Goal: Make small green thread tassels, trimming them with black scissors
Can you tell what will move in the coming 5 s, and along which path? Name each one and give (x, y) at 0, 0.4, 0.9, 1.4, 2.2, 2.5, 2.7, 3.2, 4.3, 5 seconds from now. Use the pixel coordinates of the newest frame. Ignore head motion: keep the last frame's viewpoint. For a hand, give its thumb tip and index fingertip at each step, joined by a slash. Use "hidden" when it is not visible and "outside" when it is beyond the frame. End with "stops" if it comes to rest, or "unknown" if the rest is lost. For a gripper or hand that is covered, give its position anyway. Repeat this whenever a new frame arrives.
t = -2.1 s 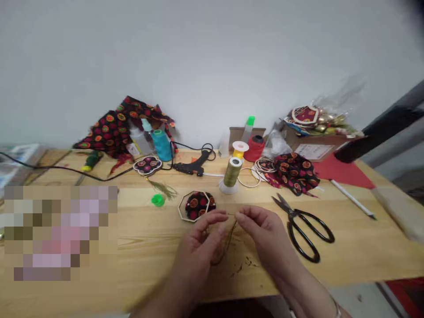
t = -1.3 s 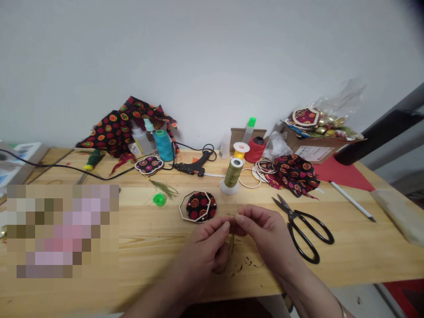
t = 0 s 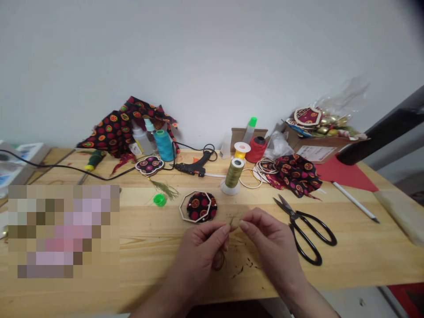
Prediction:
green thread bundle (tassel): (232, 226) (233, 228) (234, 228) (232, 229) (245, 225) (241, 224) (239, 229) (232, 242) (223, 226) (216, 224)
left hand: (233, 224)/(232, 237) (233, 226)/(234, 241) (233, 229)/(232, 247) (232, 227)/(231, 247) (231, 234)/(238, 228) (223, 232)/(228, 232) (242, 243)/(260, 269) (235, 241)/(241, 261) (226, 221)/(229, 227) (217, 223)/(228, 228)
right hand: (239, 221)/(241, 223) (239, 223)/(238, 233) (240, 218)/(241, 230) (234, 228)/(229, 221) (263, 210)/(265, 215) (262, 209)/(265, 213) (250, 226)/(250, 233) (227, 292)/(226, 296) (235, 268)/(227, 261) (222, 217)/(218, 226)

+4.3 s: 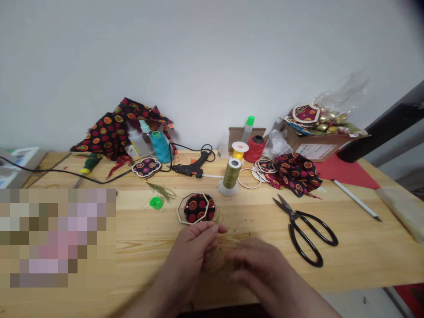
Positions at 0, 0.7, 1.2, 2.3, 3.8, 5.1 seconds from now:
green thread bundle (tassel): (219, 229) (213, 227) (204, 229) (223, 232) (218, 232) (223, 233)
left hand: (223, 224)/(226, 230) (214, 226)/(225, 231) (204, 224)/(211, 228) (224, 229)/(229, 237) (219, 227)/(224, 232) (226, 233)/(231, 246)
right hand: (232, 273)/(223, 265) (219, 219)/(215, 229) (232, 162)/(227, 167) (270, 208)/(271, 218) (225, 271)/(234, 262) (224, 286)/(229, 301)

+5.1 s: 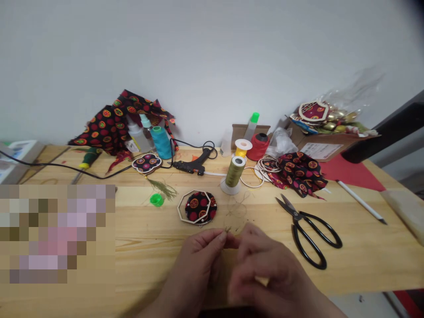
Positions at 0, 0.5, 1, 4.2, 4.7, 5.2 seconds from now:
black scissors: (305, 224) (305, 224) (305, 224) hidden (258, 268) (274, 266)
left hand: (229, 233)/(234, 246) (232, 233)/(240, 258) (231, 235)/(229, 258) (225, 230)/(229, 240) (232, 241)/(240, 248) (230, 240)/(238, 251)
right hand: (227, 290)/(232, 306) (238, 234)/(239, 248) (248, 226)/(247, 233) unknown

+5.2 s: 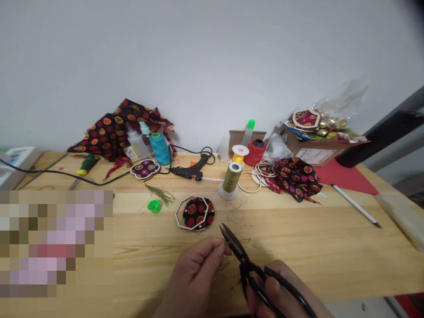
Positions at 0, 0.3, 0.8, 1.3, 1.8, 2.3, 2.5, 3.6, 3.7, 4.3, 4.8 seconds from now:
green thread bundle (tassel): (224, 242) (213, 232) (214, 231) (216, 234) (227, 240) (232, 248) (233, 244) (217, 225) (214, 224) (228, 232) (242, 245)
black scissors: (271, 271) (279, 270) (289, 268) (302, 245) (309, 230) stops
left hand: (227, 246)/(235, 257) (212, 232)/(217, 236) (215, 232)/(218, 238) (216, 233)/(220, 240) (228, 241)/(233, 253) (235, 248)/(244, 266) (234, 248)/(240, 278) (220, 233)/(223, 238) (216, 231)/(219, 236) (224, 236)/(233, 241) (238, 251)/(247, 258)

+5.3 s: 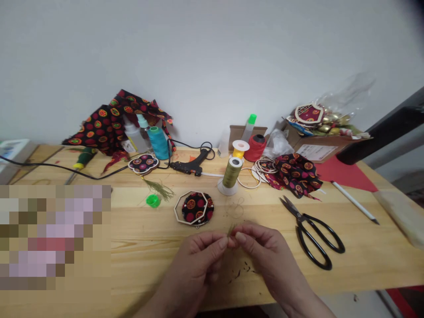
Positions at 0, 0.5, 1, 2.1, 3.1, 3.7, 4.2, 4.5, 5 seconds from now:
green thread bundle (tassel): (231, 233) (230, 232) (231, 229) (231, 230) (224, 223) (221, 218) (222, 219) (231, 225) (234, 229)
left hand: (231, 239)/(236, 248) (230, 236)/(233, 251) (231, 233)/(236, 248) (230, 234)/(231, 253) (226, 225)/(227, 239) (226, 218)/(228, 226) (228, 220)/(230, 228) (232, 229)/(233, 249) (235, 232)/(234, 255)
right hand: (233, 235)/(230, 236) (230, 233)/(233, 243) (231, 233)/(235, 242) (246, 214)/(242, 219) (231, 238)/(225, 217) (226, 240)/(220, 242) (226, 243)/(220, 252) (232, 231)/(229, 225) (233, 229)/(239, 237)

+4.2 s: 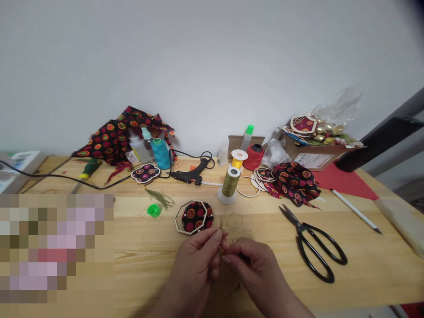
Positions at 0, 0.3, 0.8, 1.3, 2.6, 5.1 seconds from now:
green thread bundle (tassel): (221, 229) (230, 235) (233, 239) (237, 242) (177, 221) hidden
left hand: (227, 229)/(229, 238) (231, 239)/(232, 259) (234, 242)/(233, 266) (238, 246)/(241, 259) (192, 233)/(195, 245) unknown
right hand: (226, 254)/(220, 263) (231, 241)/(228, 235) (232, 239)/(237, 247) (233, 239)/(239, 246) (218, 224)/(210, 235) (228, 190)/(230, 183)

